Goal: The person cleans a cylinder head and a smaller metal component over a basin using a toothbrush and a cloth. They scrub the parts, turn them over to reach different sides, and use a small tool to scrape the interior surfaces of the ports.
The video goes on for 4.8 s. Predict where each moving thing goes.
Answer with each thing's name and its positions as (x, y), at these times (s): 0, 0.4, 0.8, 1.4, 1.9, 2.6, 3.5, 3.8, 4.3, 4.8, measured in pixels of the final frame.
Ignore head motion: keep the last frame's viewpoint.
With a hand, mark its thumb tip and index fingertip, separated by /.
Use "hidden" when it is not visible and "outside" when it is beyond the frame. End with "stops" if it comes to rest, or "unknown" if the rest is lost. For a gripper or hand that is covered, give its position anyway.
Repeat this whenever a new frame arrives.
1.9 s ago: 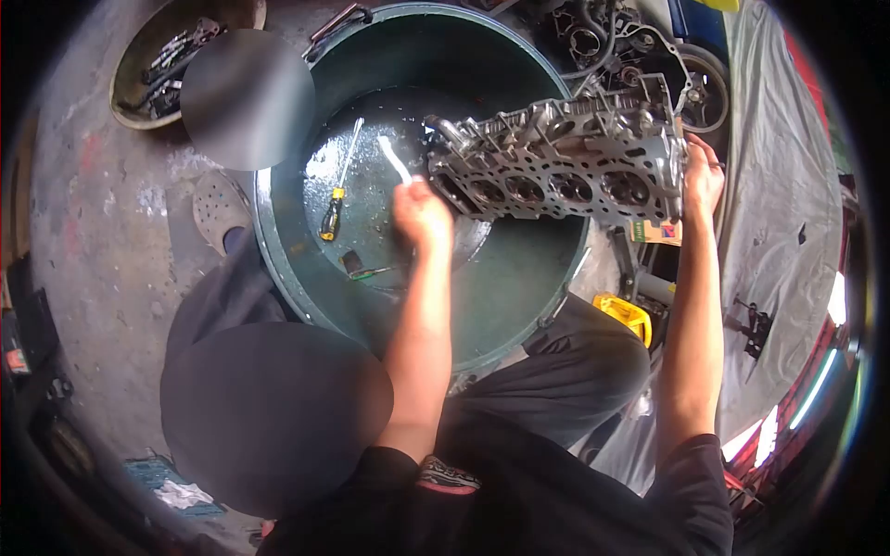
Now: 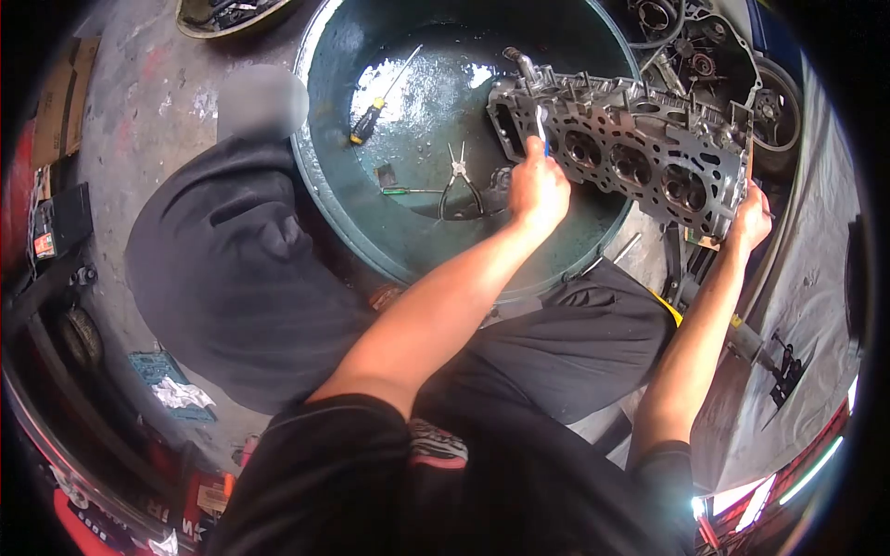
metal cylinder head: (623, 150) (625, 139) (623, 105) (619, 111) stops
white and blue toothbrush: (542, 131) (556, 102) (543, 82) (554, 67) (548, 67) (536, 79) (517, 87) (488, 87) (471, 63) (508, 59)
left hand: (531, 141)/(543, 157) (573, 143)/(563, 126) (560, 109)/(554, 113) (571, 97)/(572, 115) (565, 111)/(553, 97) (550, 118)/(541, 101) (536, 105)/(532, 104) (508, 102)/(505, 101) (469, 78)/(469, 67) (502, 66)/(499, 56)
right hand: (751, 185)/(745, 179) (752, 177)/(747, 177) (750, 128)/(749, 146) (751, 137)/(745, 143) (751, 139)/(744, 141) (752, 136)/(741, 137) (751, 127)/(743, 132) (752, 132)/(745, 135) (748, 115)/(745, 119) (747, 105)/(744, 110)

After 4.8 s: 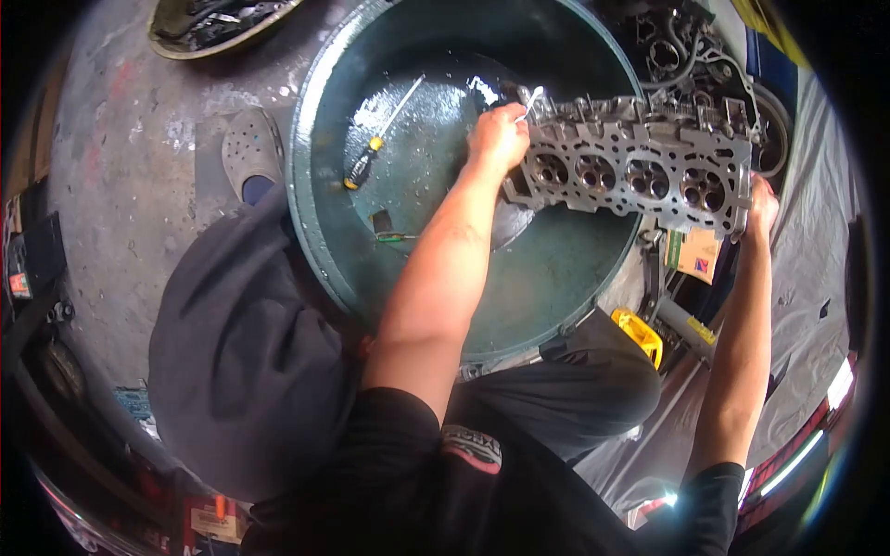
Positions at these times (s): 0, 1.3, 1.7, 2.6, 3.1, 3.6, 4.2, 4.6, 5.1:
metal cylinder head: (629, 161) (628, 162) (629, 161) (627, 161) (631, 161) (633, 161) (627, 163) (618, 182) (590, 291)
white and blue toothbrush: (528, 108) (498, 102) (501, 116) (486, 95) (510, 102) (534, 113) (519, 113) (458, 92) (482, 107)
left hand: (521, 117)/(517, 103) (497, 119)/(494, 107) (496, 133)/(497, 122) (492, 121)/(491, 111) (507, 131)/(505, 115) (521, 132)/(526, 120) (502, 122)/(505, 109) (457, 113)/(449, 109) (477, 151)/(460, 127)
right hand: (753, 170)/(747, 170) (753, 172)/(747, 170) (754, 171)/(747, 172) (752, 171)/(748, 173) (752, 170)/(746, 169) (752, 169)/(750, 170) (749, 170)/(744, 172) (752, 207)/(744, 198) (714, 306)/(712, 286)

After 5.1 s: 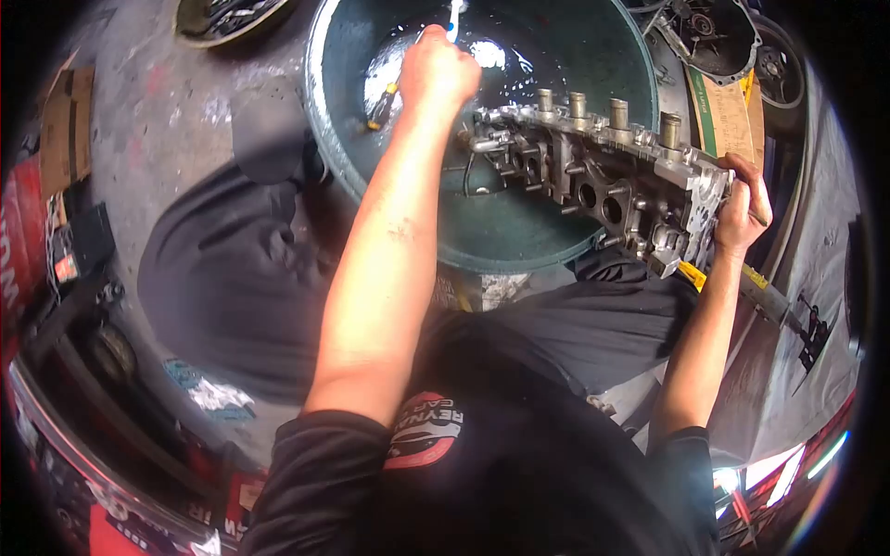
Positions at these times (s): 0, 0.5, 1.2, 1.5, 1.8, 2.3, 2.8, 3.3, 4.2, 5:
metal cylinder head: (606, 181) (615, 187) (618, 184) (617, 184) (621, 178) (632, 170) (635, 190) (637, 185) (616, 142) (613, 135)
white and blue toothbrush: (453, 21) (539, 112) (539, 111) (539, 111) (480, 35) (519, 59) (550, 127) (561, 129) (567, 122) (570, 106)
left hand: (457, 54)/(442, 42) (511, 148)/(506, 140) (541, 125)/(540, 132) (524, 117)/(526, 123) (475, 46)/(470, 46) (500, 54)/(501, 54) (532, 134)/(527, 130) (548, 131)/(538, 134) (605, 155)/(590, 147) (565, 123)/(549, 112)
right hand: (740, 182)/(731, 158) (737, 180)/(730, 155) (738, 176)/(730, 151) (739, 175)/(730, 152) (738, 176)/(731, 151) (743, 170)/(735, 145) (739, 173)/(732, 151) (741, 171)/(734, 149) (755, 123)/(744, 103) (757, 124)/(745, 105)

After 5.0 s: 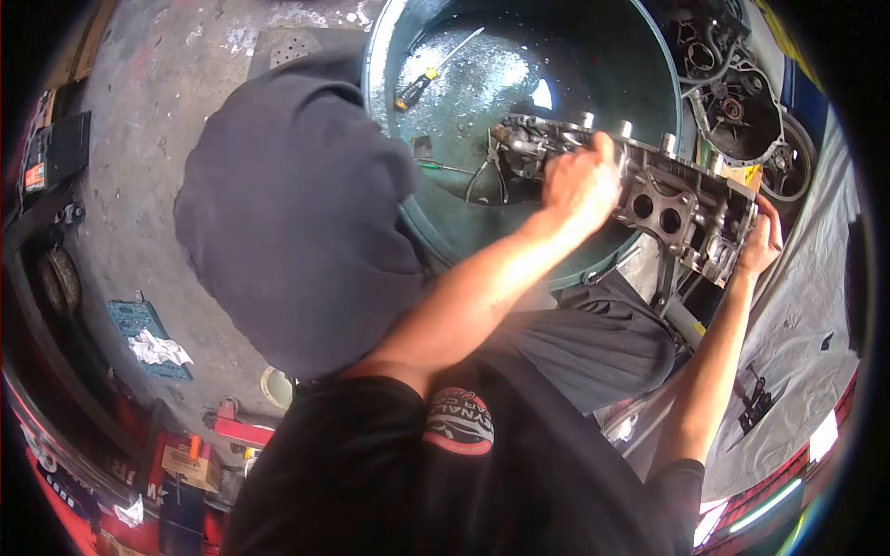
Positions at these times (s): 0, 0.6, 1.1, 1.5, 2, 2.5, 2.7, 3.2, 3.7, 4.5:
metal cylinder head: (630, 183) (632, 191) (634, 171) (630, 194) (624, 195) (624, 198) (623, 198) (630, 185) (634, 171) (650, 161)
white and blue toothbrush: (616, 150) (495, 123) (494, 145) (510, 135) (492, 100) (505, 110) (481, 105) (507, 115) (505, 107) (549, 88)
left hand: (606, 164)/(594, 149) (478, 120)/(475, 124) (512, 175)/(508, 159) (510, 154)/(504, 151) (487, 117)/(486, 112) (485, 113)/(486, 109) (467, 111)/(460, 105) (496, 141)/(495, 130) (499, 125)/(497, 122) (540, 103)/(543, 92)
right hand: (762, 214)/(756, 195) (762, 214)/(759, 195) (768, 191)/(764, 177) (760, 218)/(759, 202) (747, 238)/(744, 223) (744, 238)/(742, 220) (744, 239)/(741, 222) (746, 244)/(744, 234) (748, 228)/(744, 220) (756, 214)/(751, 210)

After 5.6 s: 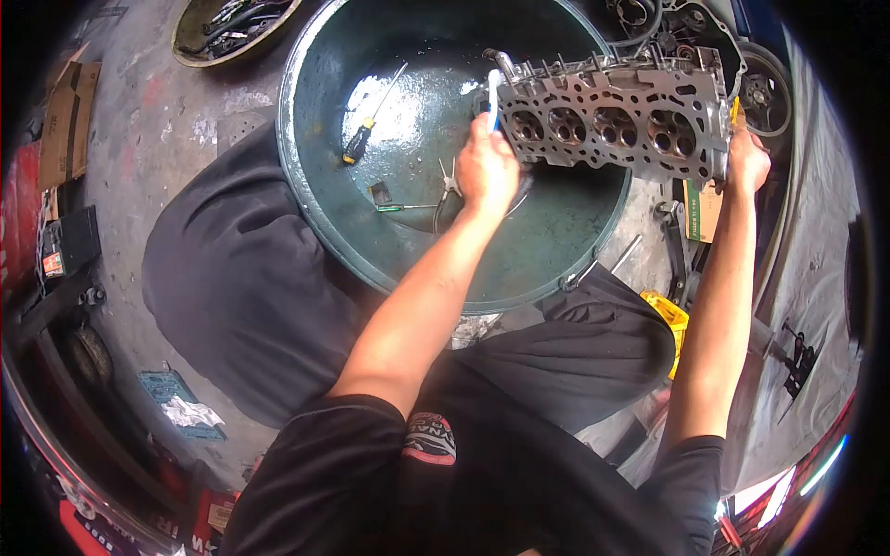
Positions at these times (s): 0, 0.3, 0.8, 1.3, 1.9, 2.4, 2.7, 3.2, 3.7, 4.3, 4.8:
metal cylinder head: (612, 118) (591, 77) (591, 85) (592, 88) (596, 92) (594, 90) (592, 87) (593, 88) (593, 90) (587, 82) (590, 83)
white and blue toothbrush: (494, 103) (502, 73) (487, 60) (418, 55) (482, 66) (482, 58) (500, 71) (512, 62) (515, 42) (536, 39) (528, 27)
left hand: (498, 138)/(489, 122) (513, 114)/(506, 105) (492, 85)/(491, 82) (429, 69)/(427, 69) (507, 104)/(501, 96) (501, 84)/(505, 88) (512, 115)/(506, 109) (525, 84)/(518, 79) (538, 78)/(530, 71) (551, 89)/(546, 74) (543, 66)/(540, 62)
right hand: (736, 123)/(741, 131) (718, 62)/(723, 74) (715, 61)/(719, 71) (716, 61)/(721, 72) (718, 65)/(719, 75) (715, 54)/(716, 72) (715, 48)/(713, 69) (716, 49)/(716, 69) (716, 56)/(714, 73) (708, 51)/(721, 75) (710, 55)/(720, 78)

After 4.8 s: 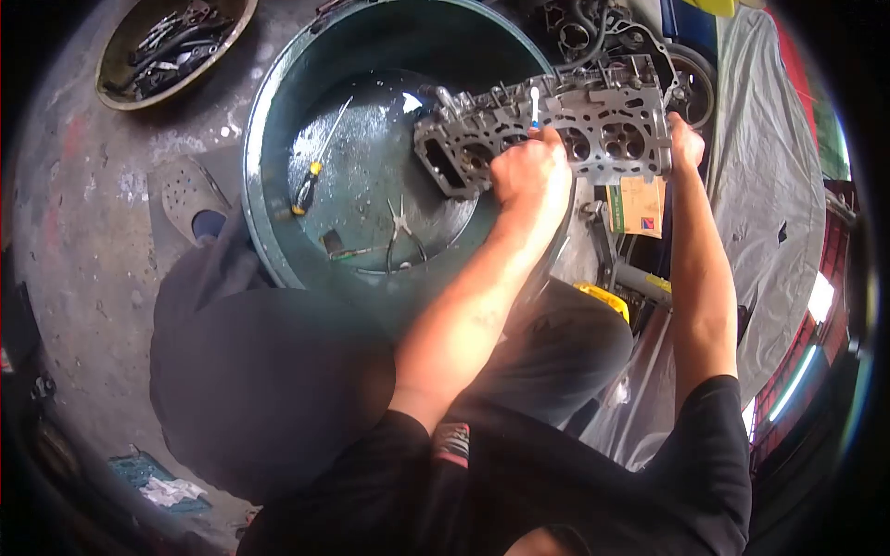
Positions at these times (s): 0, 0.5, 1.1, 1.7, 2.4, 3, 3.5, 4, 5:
metal cylinder head: (548, 129) (548, 128) (582, 133) (608, 157) (610, 166) (633, 205) (636, 198) (628, 176) (639, 179)
white and blue toothbrush: (535, 111) (537, 123) (558, 132) (552, 120) (562, 142) (533, 231) (596, 215) (625, 200) (665, 215)
left hand: (548, 158)/(540, 148) (541, 169)/(531, 155) (556, 162)/(548, 155) (541, 155)/(533, 145) (547, 174)/(536, 166) (510, 269)/(516, 246) (572, 236)/(586, 224) (602, 226)/(609, 216) (663, 231)/(668, 220)
right hand: (669, 113)/(671, 128) (668, 112)/(672, 121) (677, 122)/(670, 125) (690, 128)/(684, 131) (694, 131)/(685, 130) (703, 169)/(692, 151) (706, 162)/(694, 152) (698, 144)/(687, 132) (699, 151)/(693, 132)

